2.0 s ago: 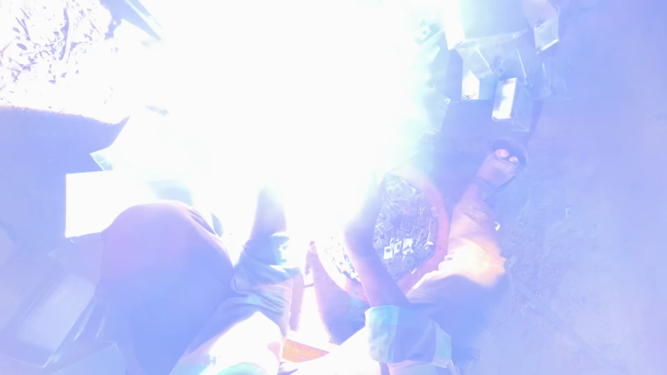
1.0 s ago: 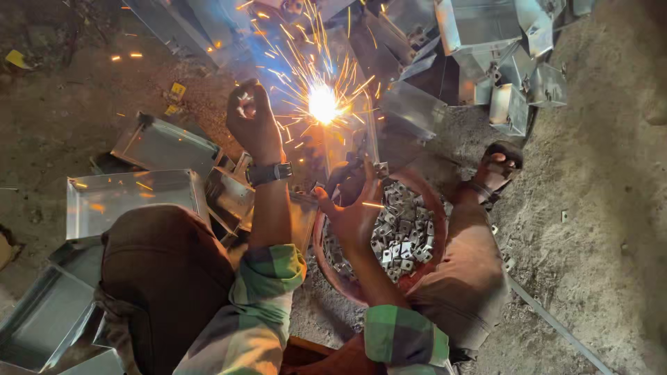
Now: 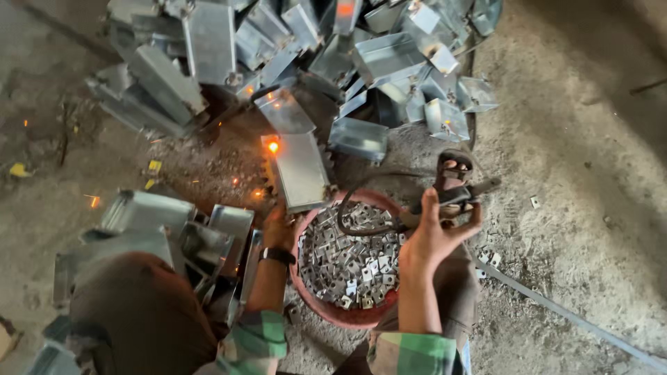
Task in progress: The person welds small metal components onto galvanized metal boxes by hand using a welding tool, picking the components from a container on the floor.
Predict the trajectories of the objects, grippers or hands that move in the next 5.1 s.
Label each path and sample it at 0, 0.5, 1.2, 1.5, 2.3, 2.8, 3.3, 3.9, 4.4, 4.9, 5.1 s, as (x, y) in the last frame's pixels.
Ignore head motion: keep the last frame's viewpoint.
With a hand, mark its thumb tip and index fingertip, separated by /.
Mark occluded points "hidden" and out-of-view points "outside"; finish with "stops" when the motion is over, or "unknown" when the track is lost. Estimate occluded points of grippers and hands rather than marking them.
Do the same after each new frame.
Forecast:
black welding electrode holder: (446, 200) (501, 231) (480, 218) (480, 209) (481, 211) (481, 213) (476, 206) (469, 203) (467, 200) (447, 191) (428, 187)
galvanized metal box: (298, 171) (411, 65) hidden hidden hidden hidden hidden hidden hidden hidden hidden
galvanized metal box: (253, 262) (266, 267) (277, 271) (281, 264) (281, 268) (314, 166) (322, 177) stops
small square metal tab with a hole: hidden hidden hidden hidden hidden hidden hidden hidden hidden (308, 232) (290, 221)
left hand: (284, 199)/(289, 194) (340, 77)/(321, 46) (304, 252)/(297, 261) (292, 258)/(289, 262) (307, 275)/(293, 278) (286, 191)/(293, 187) (316, 228)/(318, 230) (361, 287)/(367, 271) (356, 278)/(353, 263) (315, 231)/(311, 231) (298, 215)/(294, 214)
right hand: (430, 193)/(474, 198) (493, 223)/(526, 234) (473, 206)/(504, 217) (476, 201)/(503, 206) (477, 201)/(504, 204) (478, 204)/(505, 207) (472, 200)/(499, 202) (464, 195)/(492, 196) (458, 195)/(489, 194) (435, 188)/(466, 183) (412, 187)/(445, 177)

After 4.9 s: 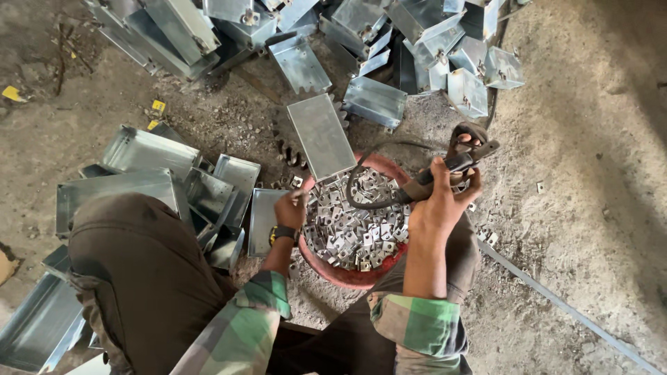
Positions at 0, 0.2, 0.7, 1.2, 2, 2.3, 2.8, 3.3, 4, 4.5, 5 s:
black welding electrode holder: (450, 170) (431, 163) (369, 153) (340, 148) (325, 153) (319, 151) (315, 150) (313, 151) (316, 160) stops
galvanized metal box: (321, 136) (321, 136) (312, 134) (292, 120) stops
small square metal tab with a hole: (298, 194) (280, 179) (278, 132) (285, 117) (281, 118) hidden hidden hidden hidden hidden hidden
left hand: (305, 194)/(301, 193) (290, 174)/(286, 173) (295, 132)/(285, 125) (290, 122)/(285, 122) (286, 127)/(286, 133) (286, 127)/(286, 132) (289, 128)/(289, 132) (284, 126)/(284, 130) (260, 118)/(257, 120) (229, 101)/(223, 97) (233, 102)/(225, 99)
right hand: (439, 164)/(472, 165) (415, 159)/(451, 154) (346, 160)/(386, 144) (309, 161)/(354, 138) (296, 169)/(340, 139) (292, 171)/(334, 137) (288, 171)/(327, 132) (288, 170)/(328, 133) (292, 180)/(330, 143) (290, 181)/(328, 142) (283, 179)/(326, 142)

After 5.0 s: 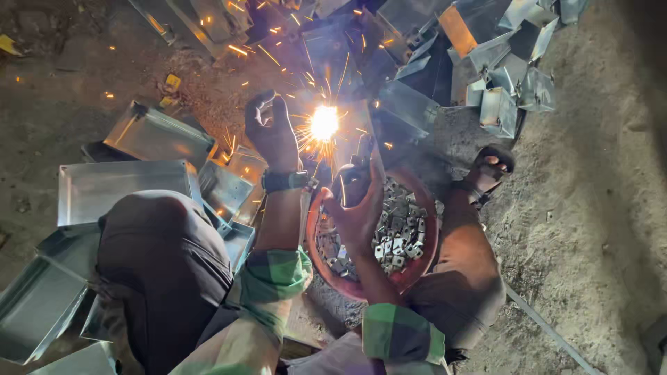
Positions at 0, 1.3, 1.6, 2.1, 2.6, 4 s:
black welding electrode holder: (356, 175) (529, 225) (519, 220) (483, 195) (374, 165) (359, 159)
small square metal tab with a hole: hidden (473, 185) (399, 141) stops
small square metal tab with a hole: hidden hidden hidden (299, 197) (315, 110) hidden
left hand: (278, 97)/(270, 91) (343, 119)/(320, 101) (343, 251)/(339, 239) (317, 192)/(311, 198) (312, 116)/(308, 117) (310, 124)/(310, 122)
right hand: (322, 192)/(372, 159) (537, 221)/(550, 231) (522, 211)/(542, 222) (467, 184)/(499, 191) (345, 170)/(391, 149) (332, 172)/(377, 140)

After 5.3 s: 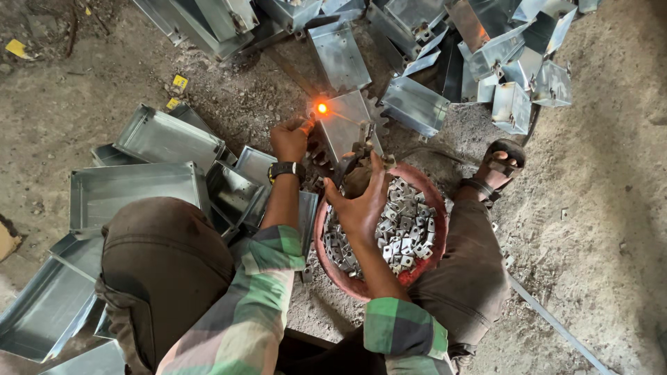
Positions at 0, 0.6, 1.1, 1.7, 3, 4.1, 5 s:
black welding electrode holder: (357, 169) (355, 170) (352, 166) (350, 168) (346, 154) (439, 199) (516, 235)
galvanized metal box: (348, 129) (348, 129) (348, 129) (348, 129) (348, 129) (346, 142) outside
left hand: (311, 120)/(310, 123) (305, 114)/(299, 116) (264, 90)/(268, 91) (260, 87)/(262, 83) (262, 91)/(264, 88) (331, 176)/(338, 176) outside
right hand: (328, 181)/(375, 152) (323, 184)/(371, 153) (324, 185)/(369, 152) (324, 187)/(365, 153) (318, 176)/(364, 140) (416, 189)/(469, 186) (486, 233)/(526, 236)

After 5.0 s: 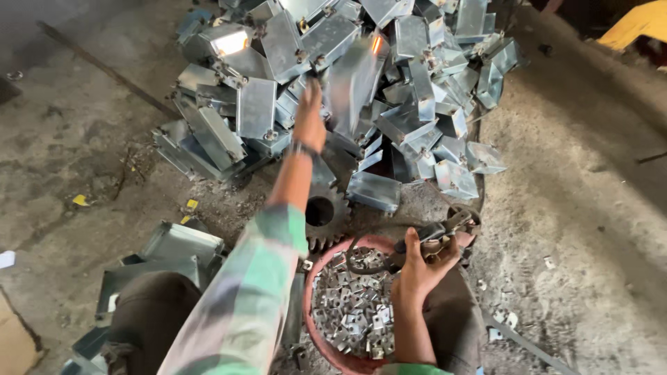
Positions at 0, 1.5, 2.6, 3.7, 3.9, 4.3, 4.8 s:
black welding electrode holder: (438, 233) (433, 221) (462, 222) (438, 205) (427, 201) (408, 200) (354, 206)
galvanized metal box: hidden (234, 258) (321, 191) (321, 191) (321, 191) (321, 191) (312, 195)
small square metal tab with a hole: hidden hidden hidden (327, 256) (325, 244) (300, 204) (290, 203)
left hand: (310, 106)/(304, 96) (250, 239)/(258, 248) (352, 233)/(348, 227) (336, 252)/(334, 252) (323, 247)/(321, 250) (302, 199)/(299, 199) (302, 197)/(289, 205)
right hand: (412, 235)/(450, 235) (419, 219)/(450, 215) (452, 216)/(485, 218) (426, 201)/(458, 199) (412, 201)/(445, 197) (389, 202)/(421, 192) (335, 210)/(369, 194)

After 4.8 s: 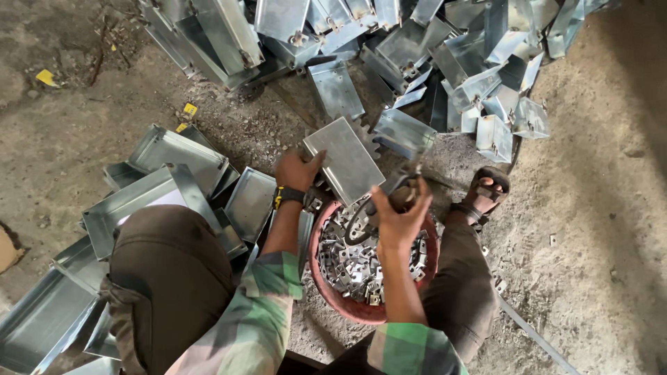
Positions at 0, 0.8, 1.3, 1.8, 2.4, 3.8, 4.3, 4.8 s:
black welding electrode holder: (396, 190) (343, 175) (336, 173) (335, 174) (333, 174) (335, 180) (335, 180) (419, 190)
left hand: (323, 152)/(306, 158) (302, 152)/(301, 157) (300, 159)/(302, 157) (304, 158)/(305, 159) (305, 155)/(305, 157) (268, 129)/(262, 126) (263, 132)/(260, 125) (348, 156)/(343, 141)
right hand: (373, 190)/(416, 178) (317, 188)/(358, 158) (312, 191)/(350, 156) (310, 193)/(349, 158) (309, 191)/(352, 158) (311, 198)/(343, 164) (310, 197)/(348, 165) (392, 189)/(433, 185)

